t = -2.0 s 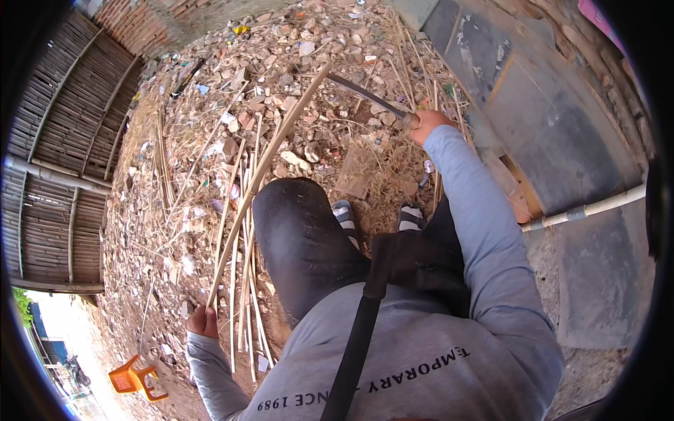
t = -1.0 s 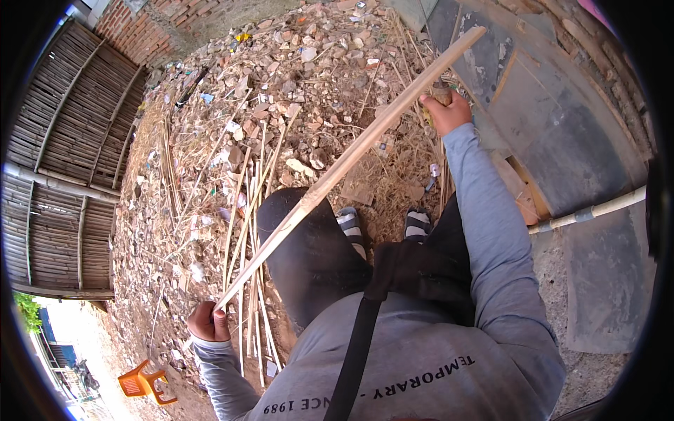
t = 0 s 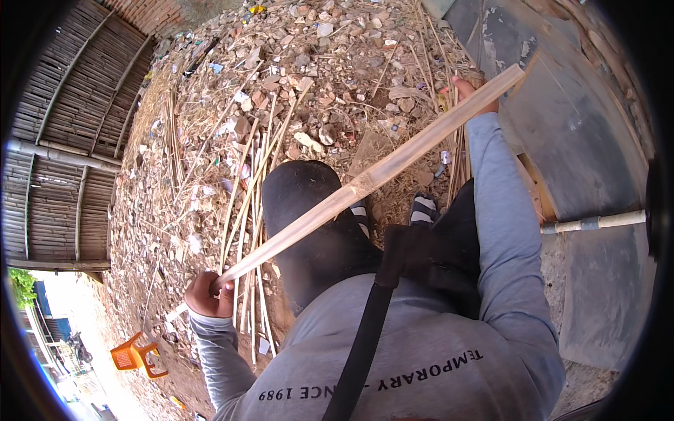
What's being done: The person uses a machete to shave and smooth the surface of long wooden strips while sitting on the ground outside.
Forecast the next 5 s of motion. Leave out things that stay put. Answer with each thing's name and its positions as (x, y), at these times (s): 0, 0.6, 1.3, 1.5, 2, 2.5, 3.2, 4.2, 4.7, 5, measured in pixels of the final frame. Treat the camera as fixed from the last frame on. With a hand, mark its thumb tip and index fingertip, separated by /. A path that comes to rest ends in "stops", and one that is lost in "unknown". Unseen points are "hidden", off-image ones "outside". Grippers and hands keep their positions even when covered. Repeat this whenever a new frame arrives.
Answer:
machete with wooden handle: (480, 42) (475, 60) (319, 127) (315, 168) (342, 114) (332, 138) (338, 135) (383, 102) (371, 100) (381, 101)
long wooden strip: (353, 192) (330, 176) (311, 187) (316, 193) (320, 188) (320, 186) (318, 190) (319, 189) (315, 194) (299, 209)
left hand: (234, 281)/(218, 283) (246, 277)/(230, 279) (258, 271)/(241, 277) (260, 270)/(247, 276) (261, 266)/(252, 277) (262, 266)/(254, 277) (259, 268)/(249, 276) (257, 270)/(246, 277) (241, 276)/(234, 279) (227, 288)/(220, 293)
right hand: (452, 79)/(462, 86) (477, 75)/(479, 80) (384, 148)/(387, 138) (381, 175)/(381, 159) (397, 141)/(398, 135) (392, 158)/(394, 149) (398, 154)/(400, 147) (423, 137)/(423, 128) (426, 128)/(430, 124) (431, 128)/(437, 124)

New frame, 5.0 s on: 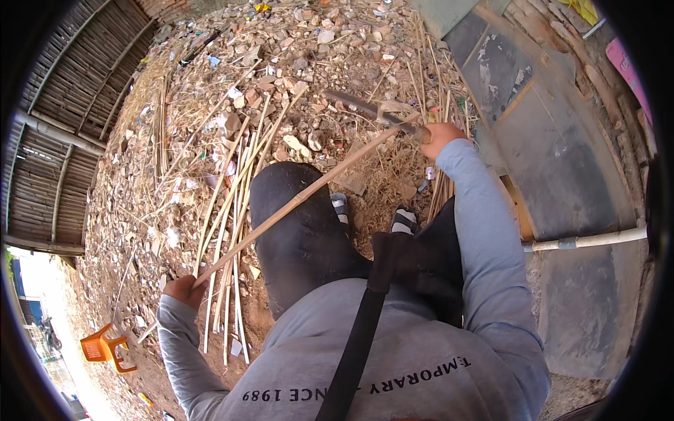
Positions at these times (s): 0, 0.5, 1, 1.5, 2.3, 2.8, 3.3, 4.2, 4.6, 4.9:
machete with wooden handle: (377, 113) (451, 97) (446, 92) (472, 88) (421, 85) (420, 91) (422, 83) (312, 168) (316, 156) (321, 137)
long wooden strip: (284, 210) (281, 202) (290, 178) (318, 174) (340, 170) (345, 168) (349, 163) (342, 157) (342, 158) (337, 160)
left hand: (205, 284)/(198, 289) (208, 291)/(204, 297) (227, 274)/(216, 283) (255, 268)/(241, 276) (276, 256)/(257, 261) (236, 277)/(222, 259) (216, 283)/(209, 281) (247, 277)/(239, 287) (251, 278)/(243, 287) (251, 278)/(246, 285)
right hand: (422, 143)/(428, 140) (450, 126)/(455, 122) (454, 128)/(467, 124) (448, 105)/(442, 113) (407, 123)/(402, 121) (406, 127)/(398, 116) (408, 126)/(402, 114) (377, 178)/(375, 164) (379, 176)/(378, 167) (378, 164)/(376, 153)

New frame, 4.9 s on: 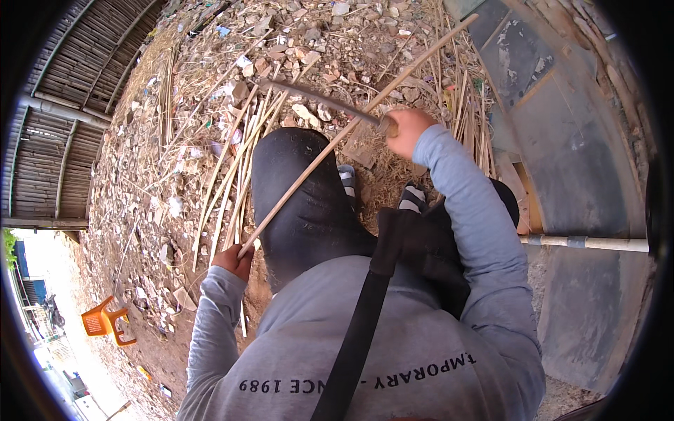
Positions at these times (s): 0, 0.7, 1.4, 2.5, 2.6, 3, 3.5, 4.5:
machete with wooden handle: (332, 103) (347, 93) (371, 82) (371, 103) (445, 56) (392, 99) (332, 140) (348, 93)
long wooden strip: (348, 128) (354, 124) (364, 122) (370, 123) (374, 121) (373, 123) (366, 119) (361, 124)
left hand: (251, 247)/(245, 254) (248, 241)/(243, 244) (248, 236)/(243, 244) (245, 241)/(242, 245) (248, 235)/(245, 241) (245, 239)/(242, 244) (253, 238)/(250, 245) (248, 233)/(246, 238)
right hand: (390, 135)/(389, 123) (403, 132)/(401, 122) (425, 122)/(421, 112) (438, 126)/(436, 116) (475, 107)/(475, 99) (459, 131)/(456, 121) (399, 159)/(397, 150) (410, 128)/(411, 118)

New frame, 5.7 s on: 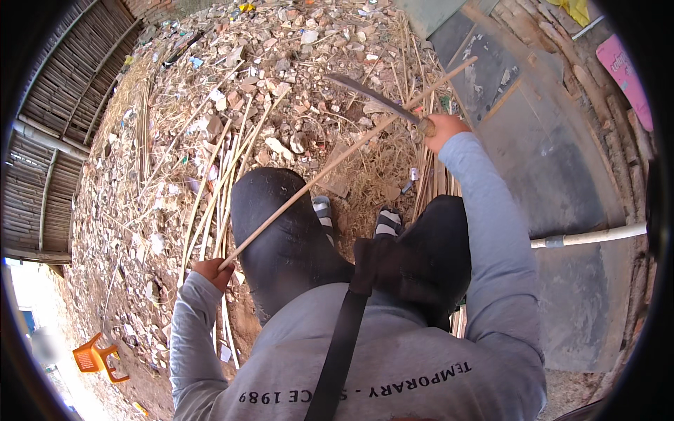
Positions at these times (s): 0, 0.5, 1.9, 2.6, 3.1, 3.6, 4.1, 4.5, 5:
machete with wooden handle: (382, 100) (395, 100) (492, 101) (472, 89) (474, 48) (420, 42) (365, 63) (323, 117) (392, 55)
long wooden strip: (341, 157) (352, 157) (363, 113) (365, 73) (386, 36) (365, 26) (291, 5) (214, 43) (261, 131)
left hand: (232, 265)/(228, 268) (234, 262)/(229, 265) (234, 263)/(231, 273) (249, 254)/(243, 267) (352, 184)/(352, 197) (379, 178)/(380, 186) (273, 105)/(246, 77) (194, 8)/outside (185, 195)/(170, 203)
right hand: (427, 135)/(424, 125) (437, 144)/(437, 135) (454, 108)/(456, 112) (437, 115)/(439, 118) (421, 102)/(413, 91) (375, 124)/(385, 125) (380, 132)/(389, 116) (367, 164)/(375, 148) (432, 121)/(439, 114)

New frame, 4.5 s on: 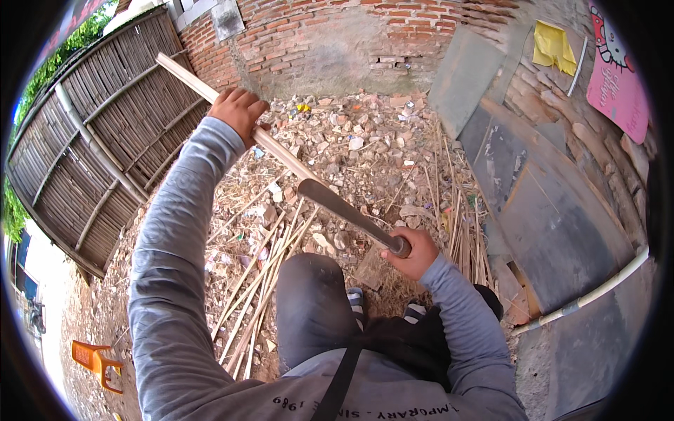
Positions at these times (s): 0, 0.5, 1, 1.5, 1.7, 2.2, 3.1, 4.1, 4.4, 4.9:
machete with wooden handle: (355, 217) (409, 167) (375, 211) (371, 226) (344, 258) (379, 223) (370, 225) (413, 211) (403, 205) (361, 231)
long wooden strip: (282, 155) (310, 223) (328, 263) (334, 277) (337, 280) (336, 279) (331, 277) (337, 279) (331, 283) (322, 270)
left hand: (269, 123)/(265, 106) (245, 257)/(231, 260) (272, 322)/(257, 330) (273, 330)/(261, 337) (274, 329)/(261, 336) (273, 323)/(262, 330) (262, 326)/(255, 335) (269, 327)/(259, 331) (266, 334)/(254, 338) (266, 331)/(261, 331)
right hand: (386, 253)/(393, 242) (440, 218)/(446, 211) (401, 245)/(409, 240) (400, 256)/(410, 250) (387, 273)/(395, 266) (409, 255)/(415, 248) (412, 251)/(415, 241) (434, 248)/(437, 238) (431, 239)/(439, 226) (402, 256)/(406, 244)

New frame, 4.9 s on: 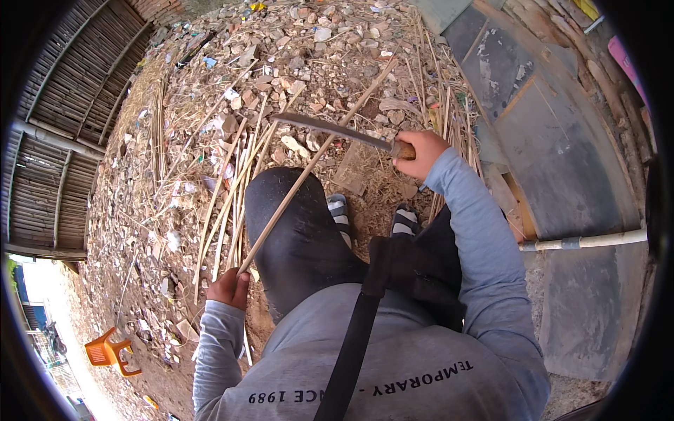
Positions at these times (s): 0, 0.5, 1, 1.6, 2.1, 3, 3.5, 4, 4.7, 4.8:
machete with wooden handle: (343, 132) (331, 140) (392, 106) (358, 134) (384, 112) (377, 119) (343, 131) (350, 138) (372, 130) (394, 123)
long wooden strip: (298, 184) (299, 196) (301, 202) (294, 209) (294, 205) (294, 201) (305, 187) (311, 203) stops
left hand: (246, 274)/(240, 274) (245, 271)/(236, 275) (243, 265)/(232, 270) (238, 261)/(227, 267) (239, 256)/(228, 261) (241, 259)/(232, 267) (243, 259)/(235, 270) (240, 272)/(237, 289) (241, 269)/(234, 283) (242, 264)/(235, 279)
right hand: (398, 162)/(401, 147) (392, 166)/(392, 151) (413, 145)/(414, 137) (397, 166)/(400, 156) (415, 148)/(420, 138) (406, 145)/(409, 136) (403, 151)/(404, 139) (407, 162)/(408, 151) (407, 162)/(406, 143) (420, 145)/(422, 134)

